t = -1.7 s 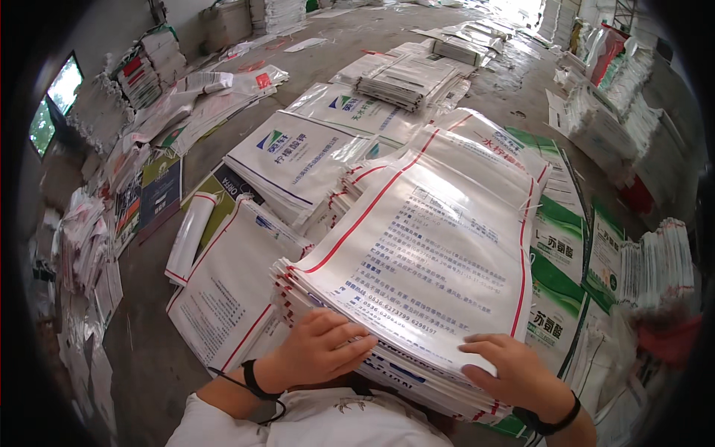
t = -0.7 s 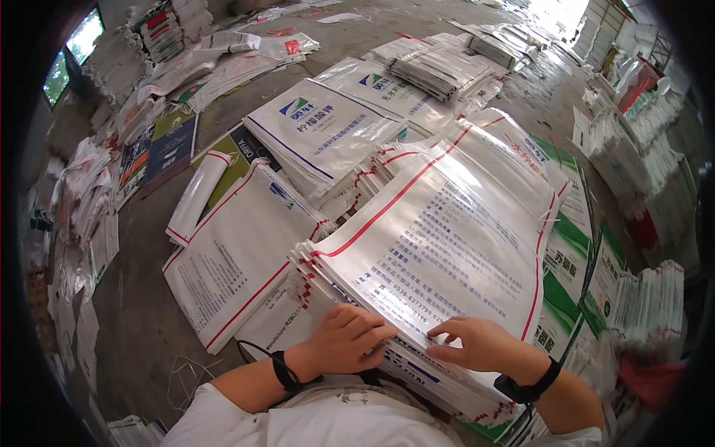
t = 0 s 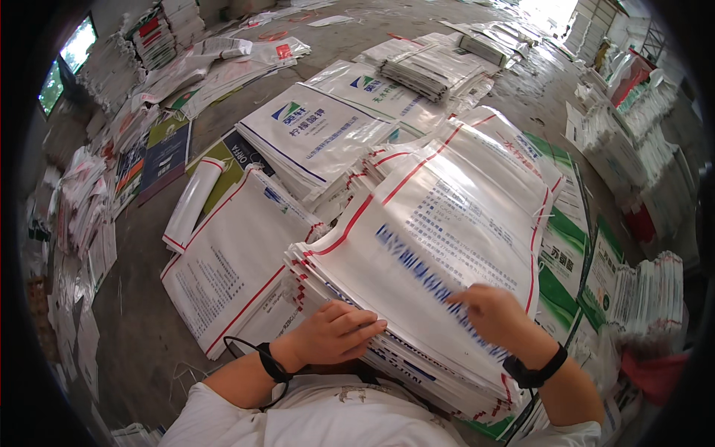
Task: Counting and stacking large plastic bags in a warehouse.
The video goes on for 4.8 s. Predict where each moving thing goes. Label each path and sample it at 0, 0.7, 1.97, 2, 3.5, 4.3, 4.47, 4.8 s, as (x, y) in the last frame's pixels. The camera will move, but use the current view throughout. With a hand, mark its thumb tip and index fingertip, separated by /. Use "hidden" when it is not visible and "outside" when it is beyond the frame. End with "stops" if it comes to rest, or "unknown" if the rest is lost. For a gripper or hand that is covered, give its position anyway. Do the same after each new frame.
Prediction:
stack of white red-striped plastic bags: (433, 263) (438, 256) (456, 243) (455, 244) (434, 240) (438, 237) (437, 236) (431, 241)
left hand: (363, 340)/(386, 329) (361, 335)/(360, 314) (396, 275)/(402, 275) (394, 277)/(399, 275) (394, 302)/(400, 283) (396, 309)/(399, 289) (391, 309)/(395, 289) (398, 308)/(402, 290)
right hand: (472, 312)/(451, 303) (462, 324)/(446, 317) (461, 348)/(438, 332) (462, 348)/(439, 331) (447, 352)/(447, 345) (466, 355)/(448, 322) (456, 346)/(440, 312) (469, 350)/(450, 317)

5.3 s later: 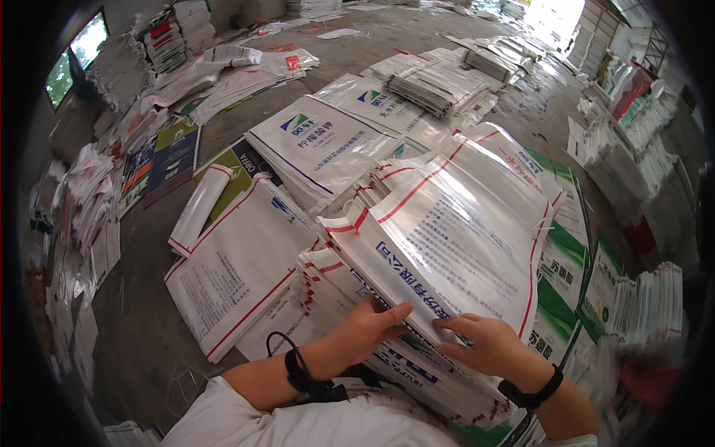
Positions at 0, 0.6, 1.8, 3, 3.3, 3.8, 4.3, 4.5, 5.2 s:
right hand: (443, 350)/(439, 324) (447, 347)/(440, 325) (461, 339)/(449, 313) (457, 337)/(448, 315) (453, 346)/(444, 324) (448, 349)/(439, 328) (467, 340)/(444, 319) (463, 339)/(444, 322) (477, 306)/(474, 282)

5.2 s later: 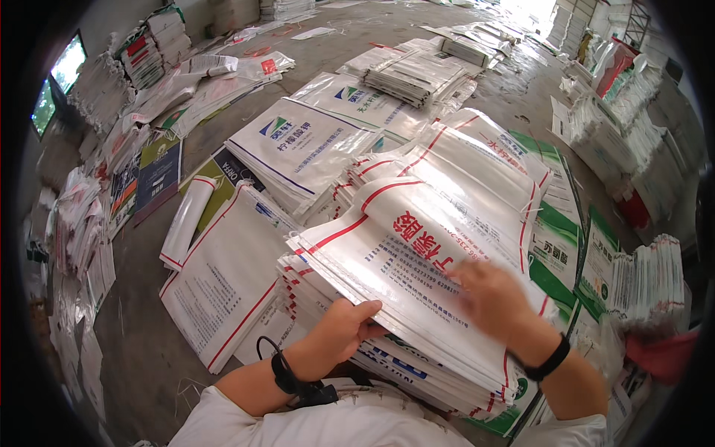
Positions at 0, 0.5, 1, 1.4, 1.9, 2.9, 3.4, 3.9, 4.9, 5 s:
stack of white red-striped plastic bags: (422, 259) (428, 261) (430, 262) (431, 260) (427, 268) (446, 255) (443, 256) (430, 272) (416, 271) (416, 270)
left hand: (382, 305)/(390, 292) (381, 309)/(389, 290) (396, 305)/(394, 283) (396, 304)/(393, 283) (376, 311)/(383, 288) (375, 197)/(362, 182) (374, 201)/(369, 180) (330, 277)/(341, 248) (353, 332)/(360, 309) (353, 332)/(360, 309)
right hand: (464, 297)/(459, 273) (465, 305)/(452, 288) (443, 337)/(438, 324) (453, 330)/(440, 314) (517, 251)/(519, 239) (527, 312)/(556, 291) (525, 284)/(540, 268) (518, 330)/(520, 307) (411, 344)/(414, 326) (412, 342)/(415, 323)

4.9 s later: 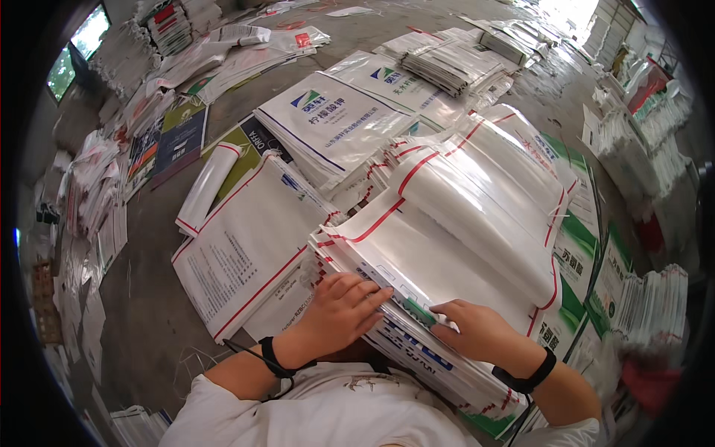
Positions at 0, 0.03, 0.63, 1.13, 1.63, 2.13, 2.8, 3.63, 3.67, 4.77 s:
stack of white red-striped plastic bags: (447, 259) (447, 259) (449, 258) (440, 257) (449, 255) (458, 249) stops
left hand: (378, 317)/(388, 294) (377, 317)/(388, 293) (378, 314)/(393, 291) (348, 303)/(344, 282) (405, 294)/(407, 279) (418, 290)/(421, 277) (420, 287)/(424, 275) stops
right hand: (434, 333)/(438, 315) (437, 331)/(439, 312) (454, 327)/(455, 321) (493, 297)/(495, 274) (437, 350)/(433, 316) (443, 324)/(445, 293) (461, 321)/(456, 301) (480, 298)/(472, 282) (474, 307)/(465, 291) (461, 324)/(451, 306)

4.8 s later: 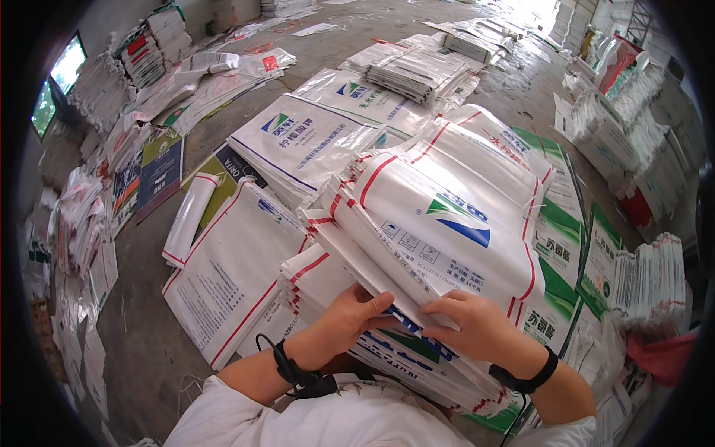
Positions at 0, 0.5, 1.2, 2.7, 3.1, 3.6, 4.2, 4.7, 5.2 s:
left hand: (391, 291)/(395, 283) (391, 292)/(394, 282) (392, 290)/(398, 281) (388, 289)/(394, 276) (299, 259)/(290, 245) (306, 247)/(322, 245) (393, 307)/(401, 297) stops
right hand: (435, 328)/(423, 311) (447, 317)/(430, 298) (430, 340)/(423, 321) (450, 317)/(444, 304) (530, 207)/(530, 190) (420, 340)/(421, 321) (437, 324)/(426, 304) (426, 343)/(427, 327) (445, 327)/(431, 310)

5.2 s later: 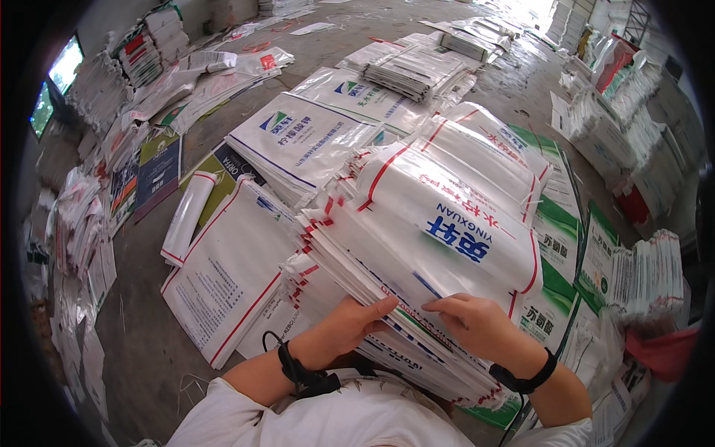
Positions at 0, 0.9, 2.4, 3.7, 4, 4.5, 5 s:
right hand: (446, 318)/(432, 301) (424, 321)/(427, 298) (450, 295)/(444, 270) (448, 312)/(438, 299) (439, 327)/(431, 317) (489, 271)/(487, 264) (427, 333)/(429, 313)

